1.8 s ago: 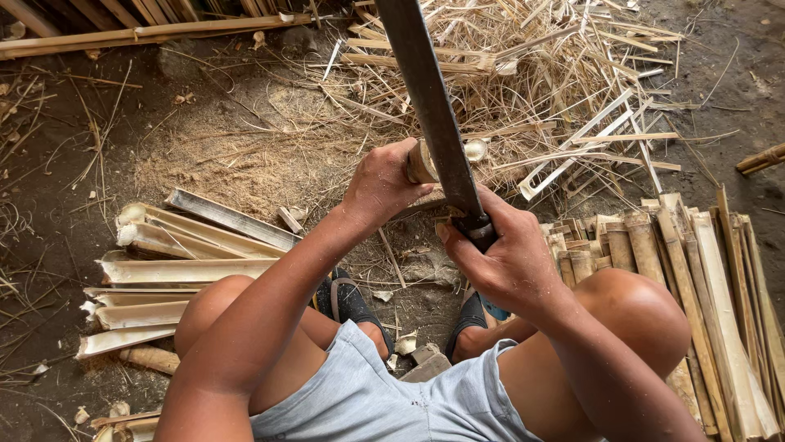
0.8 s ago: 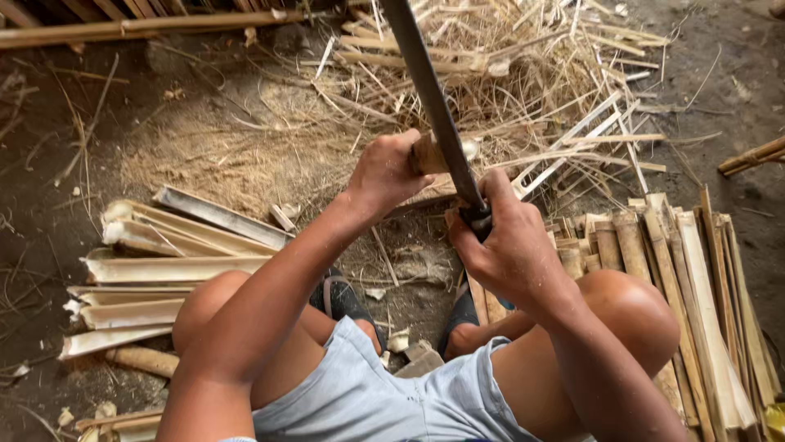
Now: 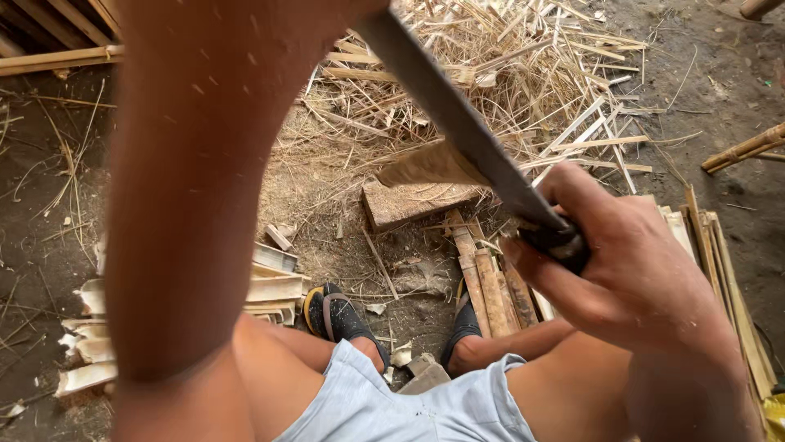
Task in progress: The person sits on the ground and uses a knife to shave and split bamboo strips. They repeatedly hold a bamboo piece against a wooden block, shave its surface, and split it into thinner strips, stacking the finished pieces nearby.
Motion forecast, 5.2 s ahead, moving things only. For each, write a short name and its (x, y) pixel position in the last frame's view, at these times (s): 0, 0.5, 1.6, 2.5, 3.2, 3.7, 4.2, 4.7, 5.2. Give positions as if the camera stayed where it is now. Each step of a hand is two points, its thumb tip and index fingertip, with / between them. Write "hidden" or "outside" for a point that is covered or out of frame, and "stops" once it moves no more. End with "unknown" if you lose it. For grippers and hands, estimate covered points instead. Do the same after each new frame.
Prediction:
long knife with dark handle: (464, 129) (457, 105) (414, 203) (393, 194) (391, 167) (395, 156) (416, 144) (420, 224) (384, 187)
split bamboo piece: (429, 163) (463, 114) (452, 152) (361, 154) (350, 155) (354, 159) (354, 150) (342, 161) (375, 196)
left hand: outside/(359, 23) (431, 16)/(409, 35) (428, 113)/(405, 132) (346, 96)/(352, 124) (327, 91)/(342, 113) (310, 95)/(325, 114) (307, 93)/(321, 115) (307, 118)/(311, 129) (360, 174)/(351, 198)
right hand: (509, 245)/(535, 232) (487, 214)/(499, 205) (435, 240)/(440, 231) (394, 256)/(402, 251) (403, 234)/(408, 231) (406, 237)/(413, 234) (406, 233)/(414, 229) (428, 271)/(440, 262) (411, 277)/(421, 267)

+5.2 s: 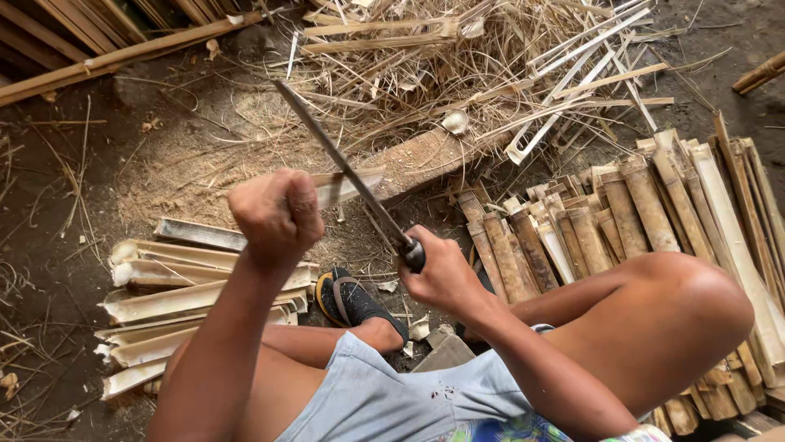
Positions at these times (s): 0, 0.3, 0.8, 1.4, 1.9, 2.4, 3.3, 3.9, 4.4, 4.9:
long knife with dark handle: (350, 174) (353, 165) (393, 181) (322, 190) (388, 188) (366, 165) (358, 162) (376, 173) (386, 175) (448, 175)
split bamboo piece: (331, 189) (326, 184) (301, 184) (312, 202) (299, 199) (306, 156) (308, 154) (304, 152) (296, 142) (363, 205)
left hand: (305, 170)/(309, 194) (284, 164)/(294, 187) (243, 162)/(261, 188) (286, 200)/(285, 220) (259, 185)/(268, 207) (317, 138)/(299, 142) (296, 126)/(268, 131) (277, 107)/(254, 124) (244, 104)/(241, 111) (367, 184)/(368, 172)
right hand: (392, 263)/(402, 250) (400, 244)/(407, 238) (412, 233)/(417, 229) (413, 269)/(415, 253) (426, 238)/(430, 229) (407, 256)/(414, 251) (399, 244)/(408, 240) (403, 231)/(408, 228) (411, 232)/(417, 230) (443, 234)/(452, 231)

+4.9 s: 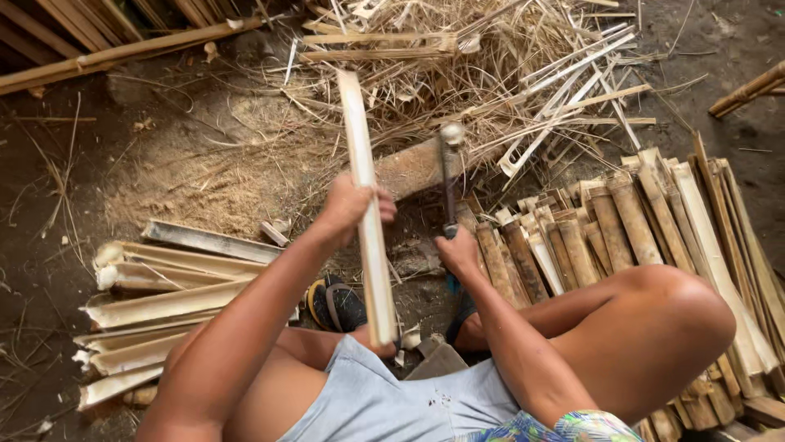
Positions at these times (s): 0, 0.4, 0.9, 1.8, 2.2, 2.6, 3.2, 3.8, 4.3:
long knife with dark handle: (446, 184) (415, 195) (365, 184) (366, 165) (362, 165) (400, 178) (373, 152) (377, 130) (400, 179)
split bamboo piece: (367, 209) (318, 141) (333, 158) (343, 159) (340, 159) (317, 134) (323, 114) (339, 121) (332, 128)
left hand: (372, 189)/(372, 178) (344, 131)/(347, 121) (250, 116)/(292, 137) (277, 109)/(310, 135) (283, 111)/(307, 142) (293, 101)/(290, 108) (301, 67)/(287, 77) (335, 67)/(309, 62) (290, 57)/(253, 54)
right hand: (440, 241)/(449, 239) (424, 251)/(433, 245) (392, 239)/(397, 232) (413, 251)/(417, 241) (418, 252)/(423, 247) (431, 243)/(432, 242) (413, 228)/(420, 224) (403, 228)/(411, 223) (421, 238)/(422, 238)

